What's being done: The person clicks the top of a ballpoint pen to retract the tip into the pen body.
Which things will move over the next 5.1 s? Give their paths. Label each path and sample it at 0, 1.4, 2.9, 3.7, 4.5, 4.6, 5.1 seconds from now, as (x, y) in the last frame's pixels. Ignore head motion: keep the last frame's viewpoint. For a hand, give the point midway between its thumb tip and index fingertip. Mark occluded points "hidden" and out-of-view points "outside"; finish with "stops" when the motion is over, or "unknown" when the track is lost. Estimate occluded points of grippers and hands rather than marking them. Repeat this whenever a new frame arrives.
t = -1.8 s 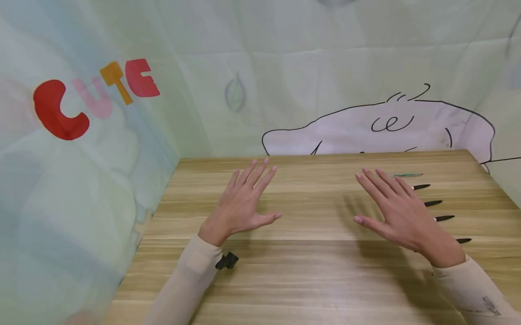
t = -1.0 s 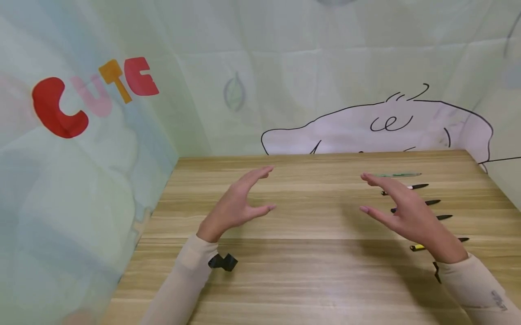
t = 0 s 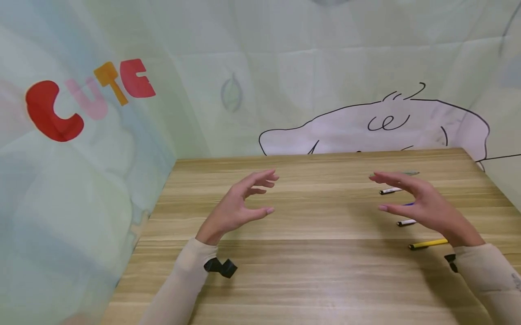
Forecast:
green ballpoint pen: (408, 173) (408, 173) (408, 173) (408, 173) (387, 173) stops
right hand: (366, 191) (379, 179) (382, 170) (379, 178) stops

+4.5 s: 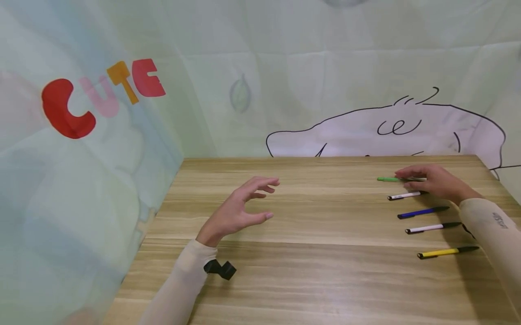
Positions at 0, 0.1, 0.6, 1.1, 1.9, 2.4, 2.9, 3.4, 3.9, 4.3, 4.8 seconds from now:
green ballpoint pen: (401, 180) (401, 180) (400, 182) (402, 179) (403, 173) (402, 169) (401, 171) (392, 175) (384, 180) (379, 181) (377, 181)
left hand: (266, 197) (266, 197) (266, 197) (267, 197) (267, 197) (265, 195) (267, 194) (270, 191) (280, 186) (294, 178) (311, 170)
right hand: (386, 181) (387, 180) (389, 181) (392, 178) (390, 174) (388, 170) (385, 171) (377, 176) (369, 179) (364, 181) (361, 181)

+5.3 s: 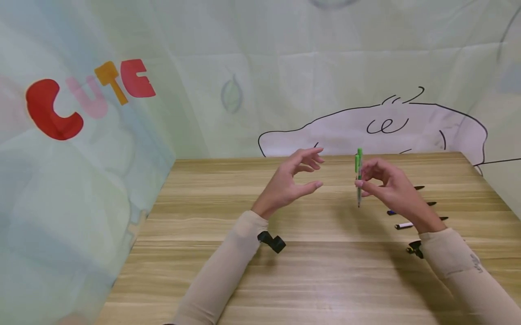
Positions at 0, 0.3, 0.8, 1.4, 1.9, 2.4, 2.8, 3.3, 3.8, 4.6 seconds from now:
green ballpoint pen: (359, 178) (358, 178) (353, 177) (348, 179) stops
left hand: (313, 166) (319, 167) (327, 170) (333, 171) (337, 172) (340, 173) (340, 175) (340, 174) (341, 175) (338, 172)
right hand: (347, 179) (345, 178) (340, 178) (336, 177) stops

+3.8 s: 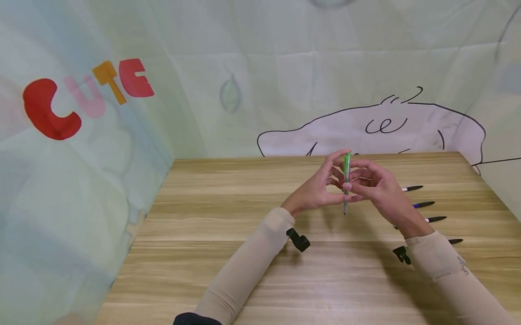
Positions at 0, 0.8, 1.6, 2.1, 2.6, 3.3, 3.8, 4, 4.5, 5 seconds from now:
green ballpoint pen: (346, 181) (346, 181) (353, 183) (362, 182) (372, 178) (382, 171) (388, 170) (388, 170) (388, 172) (392, 175)
left hand: (340, 175) (338, 172) (326, 177) (314, 182) (296, 185) (265, 191) (250, 195) (246, 197) (240, 199) (236, 201)
right hand: (334, 175) (334, 176) (340, 179) (348, 180) (357, 176) (367, 169) (371, 167) (372, 168) (374, 173) (377, 176)

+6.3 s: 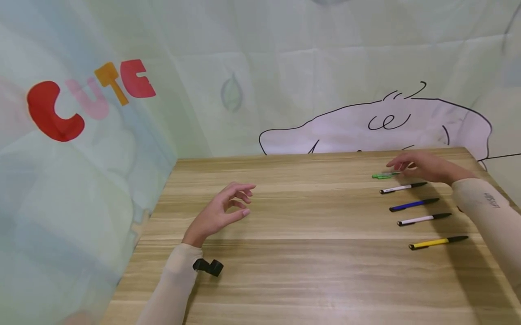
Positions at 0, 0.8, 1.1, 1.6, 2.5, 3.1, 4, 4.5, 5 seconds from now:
white and black ballpoint pen: (403, 188) (403, 188) (403, 188) (402, 188) (405, 187) (408, 183) (401, 176) (397, 174) (393, 174)
left hand: (244, 199) (244, 196) (245, 196) (245, 196) (246, 195) (251, 192) (263, 184) (276, 179) (288, 174)
right hand: (381, 172) (384, 178) (385, 185) (386, 186) (388, 188) (392, 183) (385, 173) (382, 171) (379, 171)

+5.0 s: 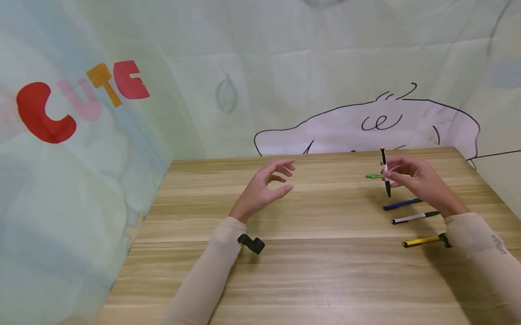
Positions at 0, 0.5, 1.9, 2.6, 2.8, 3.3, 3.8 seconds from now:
white and black ballpoint pen: (386, 172) (384, 171) (369, 173) (361, 172) stops
left hand: (284, 174) (292, 170) (333, 165) (341, 162) (343, 162) (347, 163) (349, 163)
right hand: (372, 171) (370, 169) (357, 171) (349, 170) stops

